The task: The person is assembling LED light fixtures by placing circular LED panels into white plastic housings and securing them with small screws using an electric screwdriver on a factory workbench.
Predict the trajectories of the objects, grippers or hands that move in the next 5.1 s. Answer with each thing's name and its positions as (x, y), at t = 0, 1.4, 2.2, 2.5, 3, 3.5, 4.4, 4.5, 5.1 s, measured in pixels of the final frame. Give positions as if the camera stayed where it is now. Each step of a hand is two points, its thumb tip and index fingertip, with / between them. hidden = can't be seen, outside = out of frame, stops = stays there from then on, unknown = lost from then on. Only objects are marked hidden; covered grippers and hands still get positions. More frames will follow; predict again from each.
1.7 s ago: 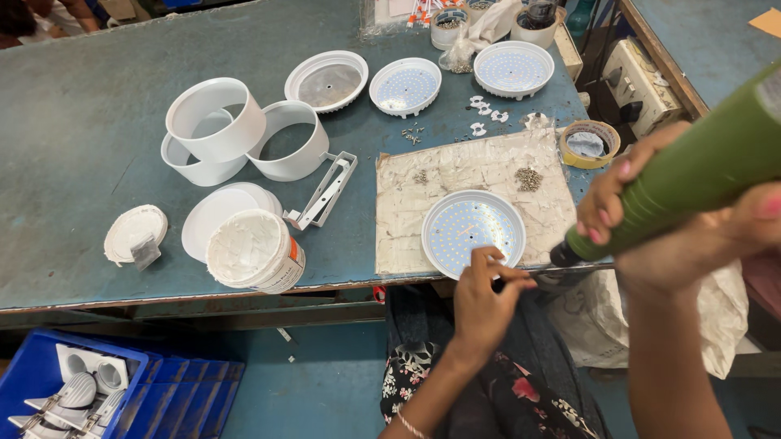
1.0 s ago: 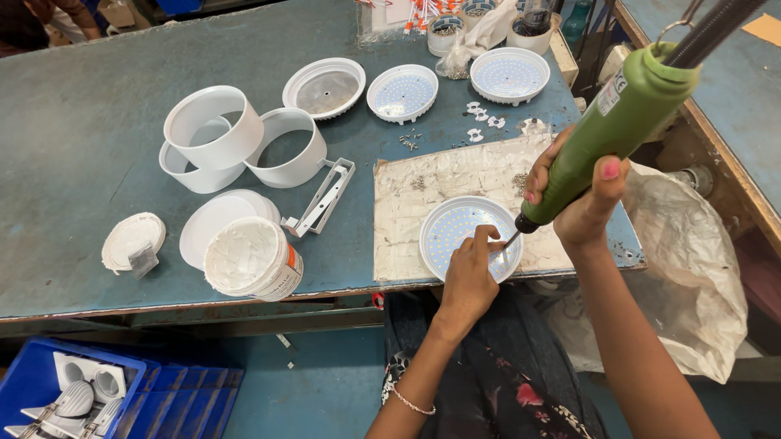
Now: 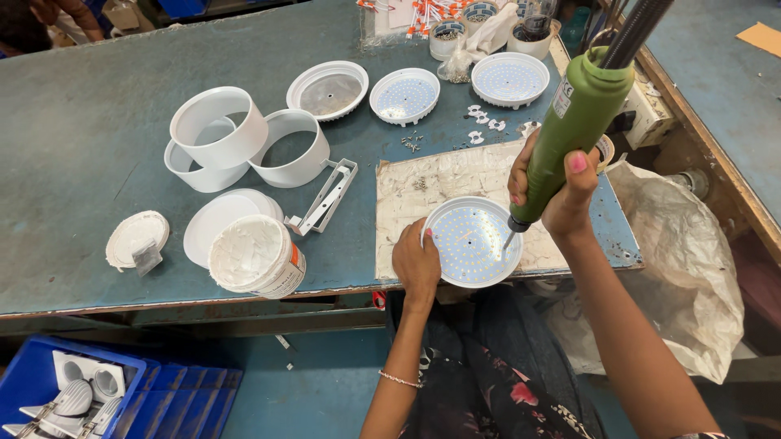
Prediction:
green electric screwdriver: (571, 140) (640, 127) (650, 112) (673, 119) (649, 119) (650, 118) (511, 78) (510, 78) (495, 81)
left hand: (426, 230)/(426, 219) (409, 183)/(403, 183) (486, 254)/(488, 254) (458, 234)/(469, 246) (461, 230)/(474, 244) (469, 230)/(477, 251) (451, 221)/(467, 208) stops
right hand: (577, 151)/(528, 159) (681, 149)/(580, 154) (707, 142)/(585, 151) (751, 164)/(611, 151) (726, 163)/(591, 143) (722, 166)/(595, 149) (514, 82)/(486, 99) (513, 83)/(484, 100) (498, 82)/(477, 97)

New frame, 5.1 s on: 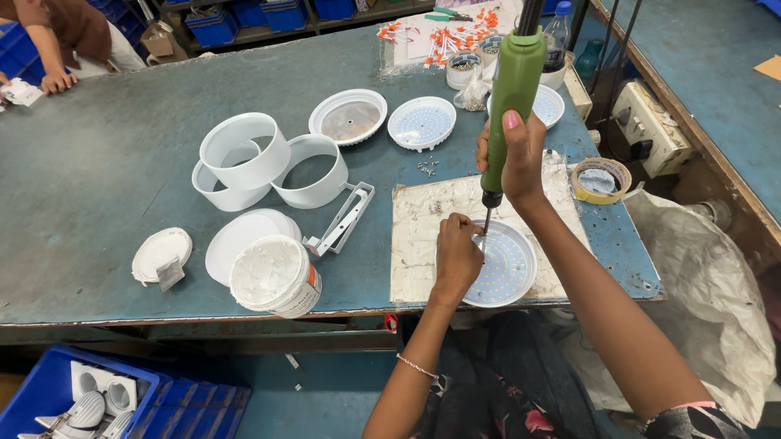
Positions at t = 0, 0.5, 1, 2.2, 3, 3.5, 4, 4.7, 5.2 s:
green electric screwdriver: (510, 112) (507, 113) (504, 115) (557, 118) (602, 146) (599, 151) (596, 140) (579, 134) (597, 159)
left hand: (467, 242)/(481, 231) (443, 244)/(432, 252) stops
right hand: (513, 113)/(492, 126) (507, 118)/(489, 130) (506, 112)/(488, 130) (565, 127)/(525, 139) (615, 167)/(564, 174) (622, 168)/(559, 176) (651, 136)/(560, 180) (627, 139)/(547, 182) (649, 185)/(553, 200)

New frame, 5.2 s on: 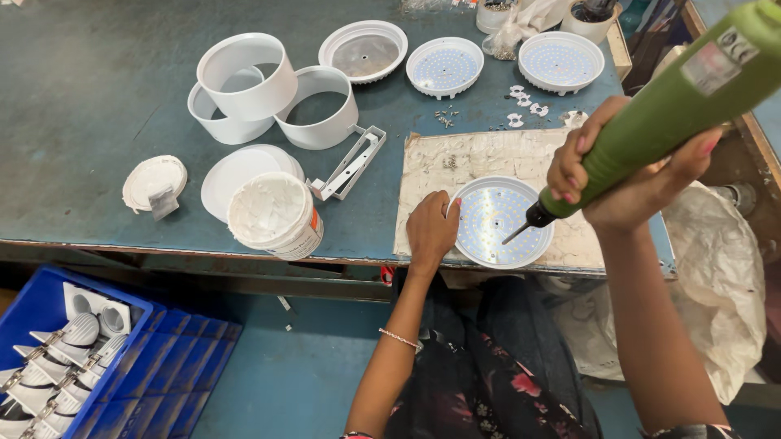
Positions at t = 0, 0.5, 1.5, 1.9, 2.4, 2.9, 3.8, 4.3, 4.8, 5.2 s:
green electric screwdriver: (659, 116) (603, 143) (556, 157) (549, 165) (574, 100) (544, 101) (551, 99) (556, 98) (549, 96) (533, 95)
right hand: (722, 149)/(591, 161) (658, 176)/(555, 176) (495, 208)/(509, 194) (488, 211)/(502, 197) (507, 128)/(522, 132) (484, 125)/(498, 137) (490, 128)/(507, 129) (499, 133)/(508, 124) (492, 134)/(503, 126) (485, 157)/(490, 138)

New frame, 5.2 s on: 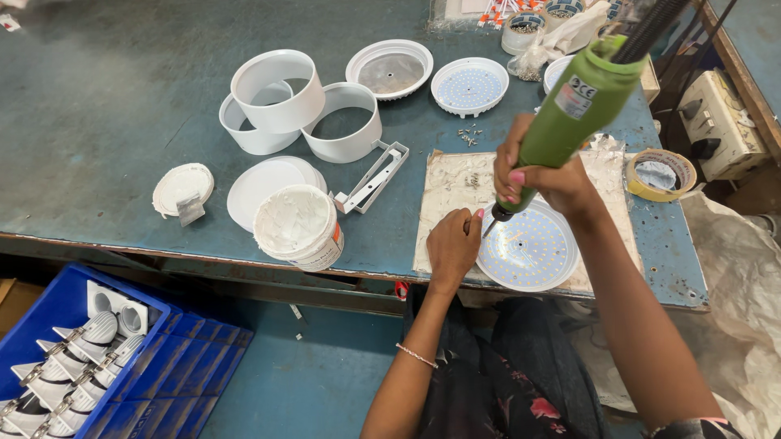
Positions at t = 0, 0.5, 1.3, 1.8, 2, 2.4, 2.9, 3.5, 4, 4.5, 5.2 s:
green electric screwdriver: (567, 119) (533, 115) (636, 99) outside outside stops
round LED panel in white housing: (526, 245) (525, 249) (527, 244) (526, 247) (524, 247) (479, 200) (458, 92) (465, 80) stops
round LED panel in white housing: (560, 76) (560, 76) (560, 76) (560, 76) (560, 76) (560, 76) (560, 76) (661, 51) (700, 31) (578, 252) (541, 247)
left hand: (480, 214)/(467, 231) (482, 217)/(467, 233) (482, 223)/(467, 235) (478, 223)/(466, 234) (475, 222)/(466, 235) (436, 195)/(435, 212) (427, 89)/(423, 96) (555, 81)/(521, 86) (551, 86)/(548, 76) (482, 236)/(482, 214) (498, 230)/(493, 220)
right hand: (513, 178)/(519, 159) (496, 176)/(498, 162) (577, 136)/(580, 129) unknown

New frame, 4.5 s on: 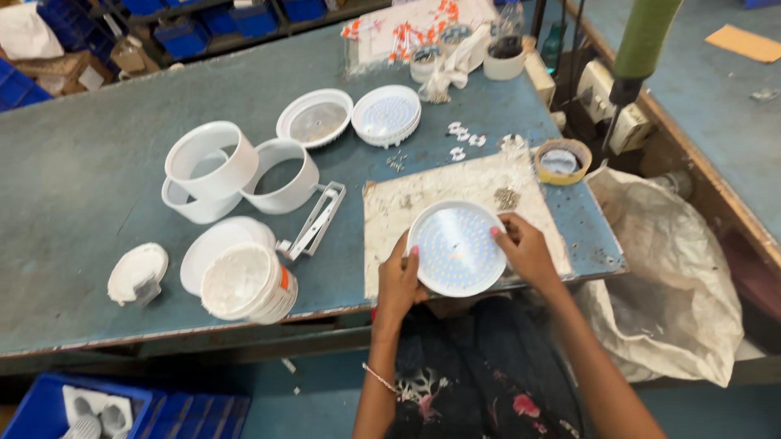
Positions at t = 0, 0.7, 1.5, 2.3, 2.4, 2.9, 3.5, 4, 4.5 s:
green electric screwdriver: (644, 43) (644, 43) (644, 43) (644, 43) (644, 43) (644, 43) (644, 43) (571, 83) (565, 111)
left hand: (418, 248)/(416, 228) (432, 240)/(429, 232) (450, 262)/(431, 228) (453, 263)/(431, 231) (453, 263)/(431, 233) (400, 210)/(392, 202) (400, 207)/(395, 209) (390, 198)/(387, 198) (472, 268)/(469, 266)
right hand: (493, 231)/(492, 225) (486, 257)/(484, 223) (488, 246)/(490, 227) (488, 240)/(488, 227) (488, 240)/(487, 226) (489, 238)/(487, 230) (535, 149)/(564, 130) (567, 52)/(579, 35) (620, 112)/(532, 156)

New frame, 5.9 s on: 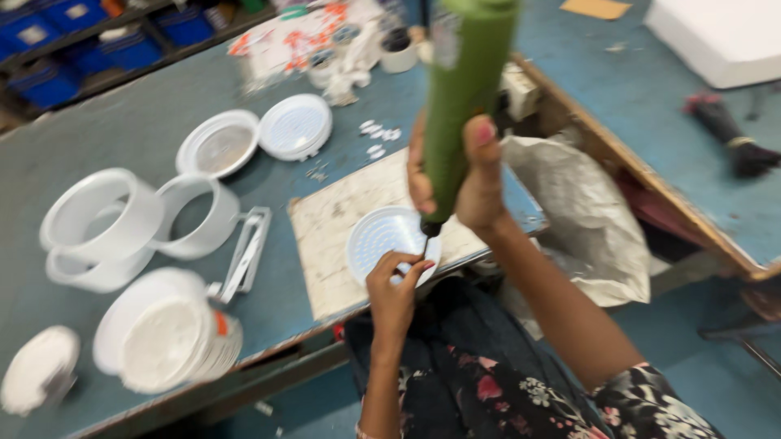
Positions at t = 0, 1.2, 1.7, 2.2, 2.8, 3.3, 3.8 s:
green electric screwdriver: (461, 104) (429, 156) (408, 161) (403, 162) (477, 100) (494, 116) (483, 117)
round LED panel in white housing: (393, 248) (393, 248) (398, 247) (395, 248) (377, 260) stops
left hand: (427, 263)/(421, 261) (404, 278)/(413, 260) (374, 256)/(359, 242) (375, 256)/(363, 249) (325, 211)/(326, 210) (337, 212)/(333, 214) (359, 244)/(360, 235)
right hand: (493, 125)/(420, 156) (434, 192)/(403, 194) (411, 199)/(391, 206) (408, 196)/(388, 204) (515, 107)/(455, 142) (522, 135)/(473, 164) (520, 133)/(468, 168)

